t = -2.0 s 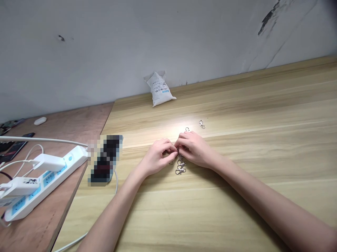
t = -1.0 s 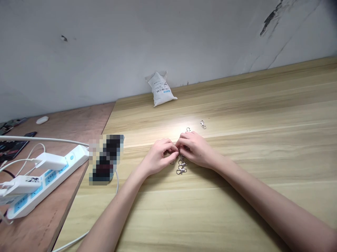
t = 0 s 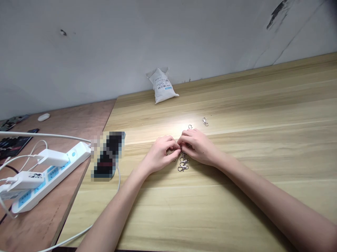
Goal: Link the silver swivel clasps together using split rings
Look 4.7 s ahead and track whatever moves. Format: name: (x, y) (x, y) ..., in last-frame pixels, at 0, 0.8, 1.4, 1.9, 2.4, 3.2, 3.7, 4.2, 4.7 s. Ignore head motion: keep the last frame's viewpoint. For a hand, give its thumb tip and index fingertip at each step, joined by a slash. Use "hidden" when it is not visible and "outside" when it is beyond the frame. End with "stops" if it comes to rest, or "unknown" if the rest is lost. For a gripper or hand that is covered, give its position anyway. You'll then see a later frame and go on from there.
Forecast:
silver swivel clasp: hidden hidden hidden (178, 144) (176, 142) (190, 123) (210, 110) (192, 125) (189, 126)
left hand: (179, 151)/(179, 154) (179, 150)/(179, 154) (172, 147)/(173, 148) (175, 148)/(179, 146) (173, 146)/(176, 147) (160, 137)/(162, 137) (162, 143)/(163, 140) (166, 148)/(168, 148) (170, 150)/(171, 149)
right hand: (182, 144)/(180, 148) (181, 144)/(180, 148) (184, 147)/(183, 148) (181, 144)/(179, 145) (180, 141)/(178, 142) (195, 122)/(193, 125) (213, 108)/(213, 110) (194, 127)/(197, 127) (192, 129)/(195, 131)

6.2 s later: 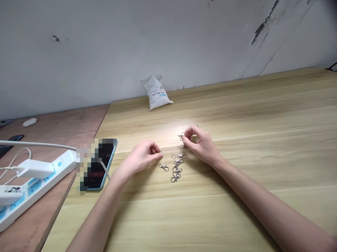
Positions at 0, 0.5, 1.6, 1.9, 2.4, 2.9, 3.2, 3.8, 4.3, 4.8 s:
silver swivel clasp: (181, 136) (182, 136) (182, 134) (182, 135) (183, 133) (171, 142) stops
small split ring: (162, 154) (162, 155) hidden hidden hidden (169, 142) (170, 144) stops
left hand: (163, 154)/(160, 155) (163, 156)/(160, 157) (171, 128)/(171, 132) (172, 128)/(173, 129) (173, 137)/(171, 137) (168, 145)/(171, 144) (170, 147)/(172, 146) (166, 141)/(165, 142) (169, 145)/(168, 145) (169, 146)/(168, 148)
right hand: (185, 138)/(186, 140) (184, 138)/(186, 140) (185, 136)/(187, 138) (185, 137)/(186, 139) (183, 134)/(187, 136) (174, 142)/(178, 145) (173, 143)/(177, 145) (175, 140)/(176, 144) (178, 139)/(176, 140) (176, 142)/(174, 143)

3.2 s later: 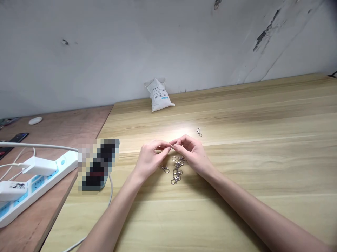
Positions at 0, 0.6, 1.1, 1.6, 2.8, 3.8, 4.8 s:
left hand: (171, 149)/(173, 148) (168, 143)/(167, 144) (170, 147)/(169, 147) stops
right hand: (174, 145)/(178, 147) (176, 142)/(177, 146) (179, 141)/(177, 143) (177, 144)/(175, 145) (171, 151)/(172, 152) (175, 149)/(173, 150) (176, 147)/(175, 149)

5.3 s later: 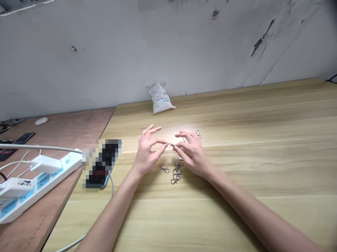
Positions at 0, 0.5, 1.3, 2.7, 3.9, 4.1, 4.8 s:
silver swivel clasp: (173, 146) (183, 139) stops
silver swivel clasp: (181, 160) (181, 160) (181, 162) (173, 147) (174, 144) stops
small split ring: (174, 160) (174, 160) (175, 159) (170, 147) (170, 144) stops
left hand: (166, 144)/(167, 145) (168, 153)/(169, 151) (175, 160)/(174, 159) (170, 147)/(169, 149) (167, 144)/(169, 144) stops
right hand: (176, 148)/(175, 151) (186, 139)/(187, 142) (186, 164)/(186, 164) (177, 148)/(176, 151) (179, 145)/(178, 146) stops

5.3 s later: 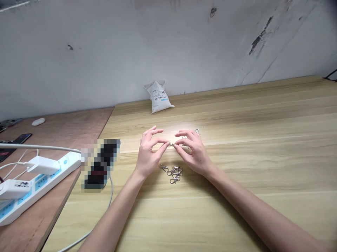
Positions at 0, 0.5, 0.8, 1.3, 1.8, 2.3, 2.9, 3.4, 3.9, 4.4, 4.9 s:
left hand: (167, 143)/(169, 144) (168, 144)/(169, 146) (168, 145)/(170, 147) (169, 146)/(171, 147) (170, 147)/(171, 149) (171, 149)/(173, 150) (171, 148)/(173, 148) (172, 148)/(172, 150) (168, 145)/(168, 146) (166, 143)/(166, 141) (170, 147)/(171, 146)
right hand: (176, 145)/(175, 148) (175, 147)/(176, 150) (175, 148)/(175, 151) (175, 148)/(175, 151) (175, 150)/(176, 154) (173, 150)/(176, 155) (175, 145)/(176, 149) (172, 150)/(173, 153) (168, 156)/(167, 159) (169, 157)/(172, 163) (174, 151)/(175, 157)

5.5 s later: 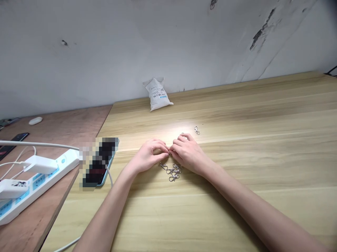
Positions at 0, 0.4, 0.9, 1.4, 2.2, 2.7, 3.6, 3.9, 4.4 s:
silver swivel clasp: hidden hidden hidden hidden hidden hidden (165, 159) (166, 149) (167, 149)
small split ring: (168, 144) (168, 145) (166, 145) (166, 145) (166, 146) (160, 148) (157, 150) (162, 149) (165, 150)
left hand: (168, 155)/(171, 155) (168, 152)/(170, 153) (166, 145)/(167, 145) (165, 145)/(167, 146) (166, 147)/(168, 148) (162, 149)/(160, 150) (159, 151)/(157, 153) (163, 150)/(161, 152) (166, 152)/(165, 152)
right hand: (170, 148)/(173, 153) (169, 155)/(171, 156) (176, 158)/(174, 162) (180, 163)/(182, 164) (167, 158)/(167, 158) (164, 160)/(160, 156) (168, 157)/(169, 161) (171, 150)/(170, 153) (171, 150)/(170, 152)

